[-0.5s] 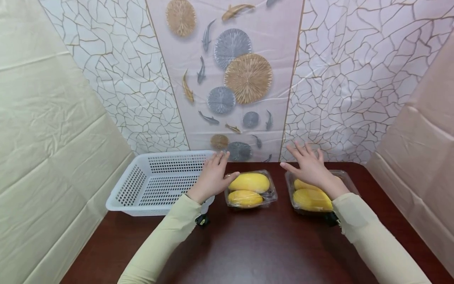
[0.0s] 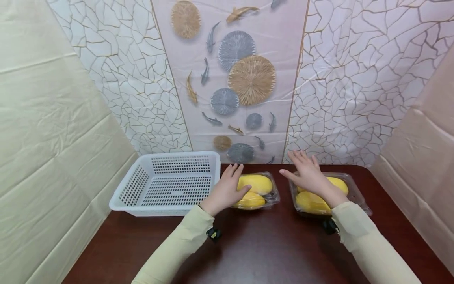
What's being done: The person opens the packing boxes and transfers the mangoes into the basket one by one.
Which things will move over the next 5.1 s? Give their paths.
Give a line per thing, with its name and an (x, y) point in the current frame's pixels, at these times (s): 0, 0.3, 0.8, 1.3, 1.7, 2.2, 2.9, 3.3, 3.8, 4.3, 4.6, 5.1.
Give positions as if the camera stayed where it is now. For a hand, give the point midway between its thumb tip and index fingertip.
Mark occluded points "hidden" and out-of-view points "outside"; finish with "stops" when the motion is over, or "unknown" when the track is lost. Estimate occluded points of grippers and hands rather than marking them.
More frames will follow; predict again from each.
left hand: (250, 175) (251, 182) (250, 189) (250, 192) (253, 194) (253, 196) (242, 196) (243, 198) (240, 199) (239, 199) unknown
right hand: (288, 161) (278, 172) (268, 183) (268, 187) (272, 191) (275, 194) (275, 195) (275, 195) (274, 195) (274, 195) (265, 196) (252, 196)

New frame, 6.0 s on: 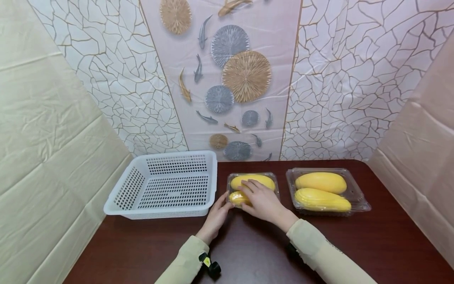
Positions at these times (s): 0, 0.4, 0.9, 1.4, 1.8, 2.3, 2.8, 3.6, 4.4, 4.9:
right hand: (244, 194) (243, 195) (243, 195) (243, 194) (241, 193) (244, 192) (249, 191) (265, 192) (268, 191) (271, 190)

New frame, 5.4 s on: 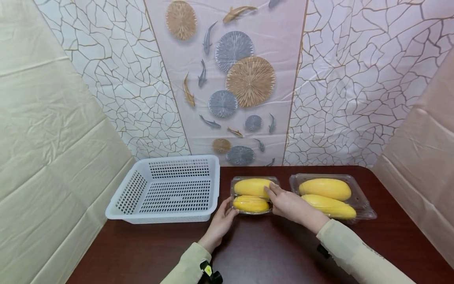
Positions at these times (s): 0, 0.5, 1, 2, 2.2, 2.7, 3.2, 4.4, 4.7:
small clear plastic clamshell box: (255, 196) (255, 195) (255, 194) (257, 189) (257, 187) (257, 186) stops
right hand: (273, 195) (275, 195) (273, 191) (278, 164) (279, 162) (282, 165) (281, 165) (278, 171) (278, 175)

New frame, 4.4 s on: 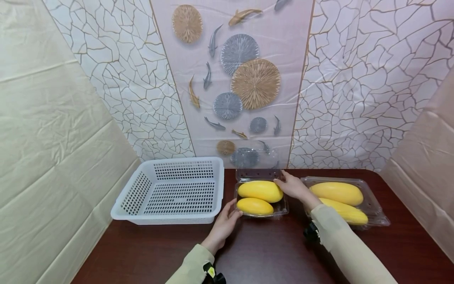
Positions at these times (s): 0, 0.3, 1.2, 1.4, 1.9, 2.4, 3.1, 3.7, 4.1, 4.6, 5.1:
right hand: (283, 174) (282, 177) (284, 189) (284, 191) (285, 191) (286, 195) (285, 195) unknown

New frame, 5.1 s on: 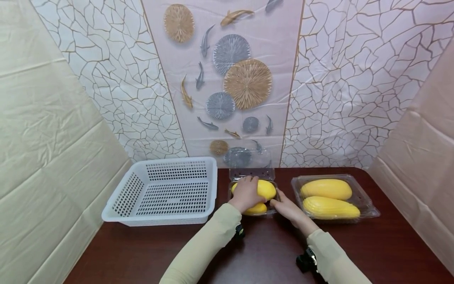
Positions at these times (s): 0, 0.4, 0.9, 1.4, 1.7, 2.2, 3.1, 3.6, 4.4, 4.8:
large yellow mango: (254, 190) (253, 190) (252, 188) (256, 178) (257, 174) (257, 169) (239, 158) (202, 156) (157, 156) (156, 156)
left hand: (266, 188) (266, 189) (265, 188) (267, 177) (267, 174) (267, 169) (249, 160) (214, 158) (169, 156) (167, 156)

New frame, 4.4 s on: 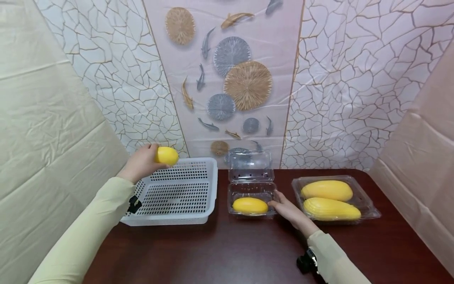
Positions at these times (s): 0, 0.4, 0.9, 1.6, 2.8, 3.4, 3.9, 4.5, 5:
large yellow mango: (158, 156) (157, 156) (157, 166) (156, 179) (156, 187) (147, 190) (148, 189) (148, 191) (151, 191)
left hand: (170, 156) (168, 156) (170, 166) (169, 178) (163, 182) (151, 181) (153, 183) (155, 185) (158, 187)

